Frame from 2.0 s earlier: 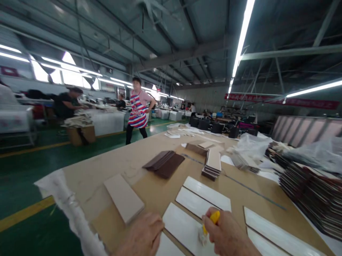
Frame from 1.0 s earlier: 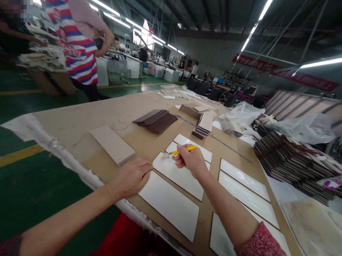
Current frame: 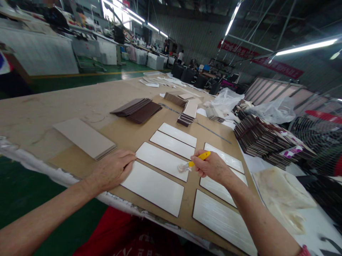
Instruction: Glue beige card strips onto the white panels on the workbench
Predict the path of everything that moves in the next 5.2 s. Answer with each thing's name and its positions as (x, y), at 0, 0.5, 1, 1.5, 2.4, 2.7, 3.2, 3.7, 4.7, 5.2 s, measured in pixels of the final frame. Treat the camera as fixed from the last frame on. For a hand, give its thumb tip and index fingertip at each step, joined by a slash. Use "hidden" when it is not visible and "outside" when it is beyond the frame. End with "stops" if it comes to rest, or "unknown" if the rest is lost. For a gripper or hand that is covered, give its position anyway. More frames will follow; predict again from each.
yellow-handled glue brush: (193, 163) (180, 162) (151, 144) (179, 151) (148, 165) (147, 167) (177, 181) (202, 194) (138, 171) (140, 173)
left hand: (133, 162)/(137, 159) (133, 161)/(137, 159) (133, 161)/(138, 161) (129, 159)/(136, 156) (115, 181)/(120, 181) (115, 181)/(118, 183) (114, 183)/(118, 183) (115, 184)/(118, 183) (111, 183)/(118, 182) (110, 184)/(114, 184)
right hand: (192, 157)/(194, 162) (177, 159)/(179, 166) (150, 140)/(149, 144) (178, 146)/(178, 150) (148, 161)/(145, 164) (147, 165)/(143, 169) (174, 176)/(174, 183) (201, 187)/(202, 196) (139, 167)/(139, 171) (142, 170)/(141, 177)

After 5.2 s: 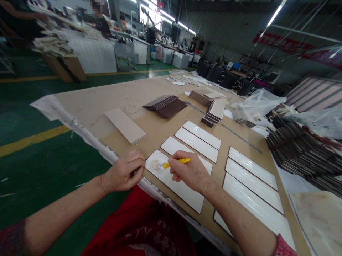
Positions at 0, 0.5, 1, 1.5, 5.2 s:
yellow-handled glue brush: (169, 164) (169, 164) (220, 198) (222, 185) hidden
left hand: (142, 168)/(146, 169) (141, 168)/(146, 168) (142, 168)/(146, 169) (142, 168)/(145, 168) (121, 130)/(142, 127)
right hand: (171, 162)/(170, 168) (171, 161)/(169, 167) (215, 189)/(216, 199) (216, 176)/(218, 185) unknown

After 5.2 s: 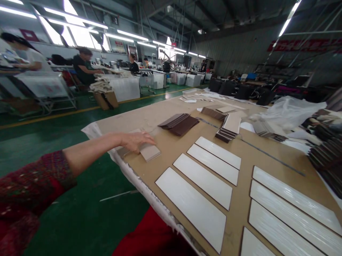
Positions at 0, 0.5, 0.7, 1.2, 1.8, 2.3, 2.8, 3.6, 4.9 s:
beige card strip: (143, 144) (143, 143) (142, 136) (192, 202) (222, 192) (191, 200) (186, 192) (184, 190) (188, 192)
left hand: (138, 148)/(155, 145) (138, 145)/(152, 142) (142, 140)/(153, 133) (191, 213)/(211, 196) (160, 173)/(168, 169) (156, 176)/(163, 168) (159, 180)/(163, 170) (159, 181)/(164, 173) (158, 183)/(164, 181)

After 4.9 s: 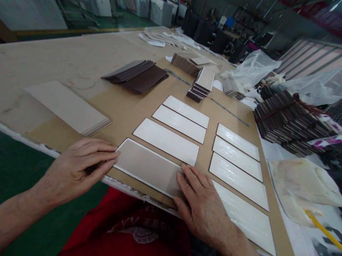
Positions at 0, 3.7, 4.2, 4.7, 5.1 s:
beige card strip: (151, 167) (207, 76) stops
beige card strip: (68, 106) (66, 106) (74, 109) (98, 127) (139, 175)
left hand: (112, 160)/(120, 156) (55, 129)/(88, 107) (59, 116)/(92, 108) (99, 141)/(120, 117) (147, 193)/(171, 168)

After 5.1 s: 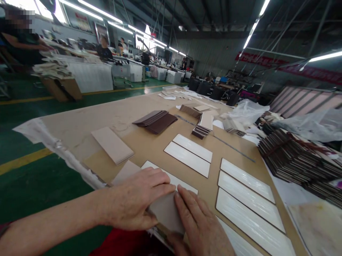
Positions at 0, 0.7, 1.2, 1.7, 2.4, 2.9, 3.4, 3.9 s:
beige card strip: (152, 199) (190, 180) (173, 192) (168, 188) (165, 186) (163, 187) stops
white dark-edged panel: (171, 178) (166, 188) (166, 193) (161, 189) stops
left hand: (157, 217)/(177, 194) (147, 185)/(157, 161) (137, 187)/(145, 159) (137, 181)/(147, 160) (138, 181)/(149, 172) (139, 180)/(147, 172) stops
right hand: (173, 230)/(174, 195) (209, 206)/(209, 183) (198, 213)/(195, 187) (191, 207)/(188, 184) (188, 211)/(185, 187) (186, 215)/(184, 188) (189, 214)/(183, 191) (189, 213)/(183, 191)

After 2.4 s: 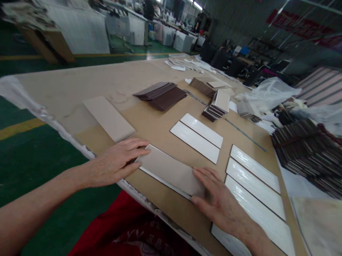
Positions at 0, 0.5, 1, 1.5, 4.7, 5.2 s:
beige card strip: (171, 171) (169, 171) (168, 170) (167, 170) (242, 93) (229, 97)
white dark-edged panel: (169, 174) (168, 173) (167, 173) (166, 172) (241, 95) (228, 98)
right hand: (195, 197)/(192, 172) (193, 200)/(191, 173) (195, 200)/(189, 175) (195, 198)/(190, 175) (255, 112)/(248, 107) (220, 108)/(224, 103)

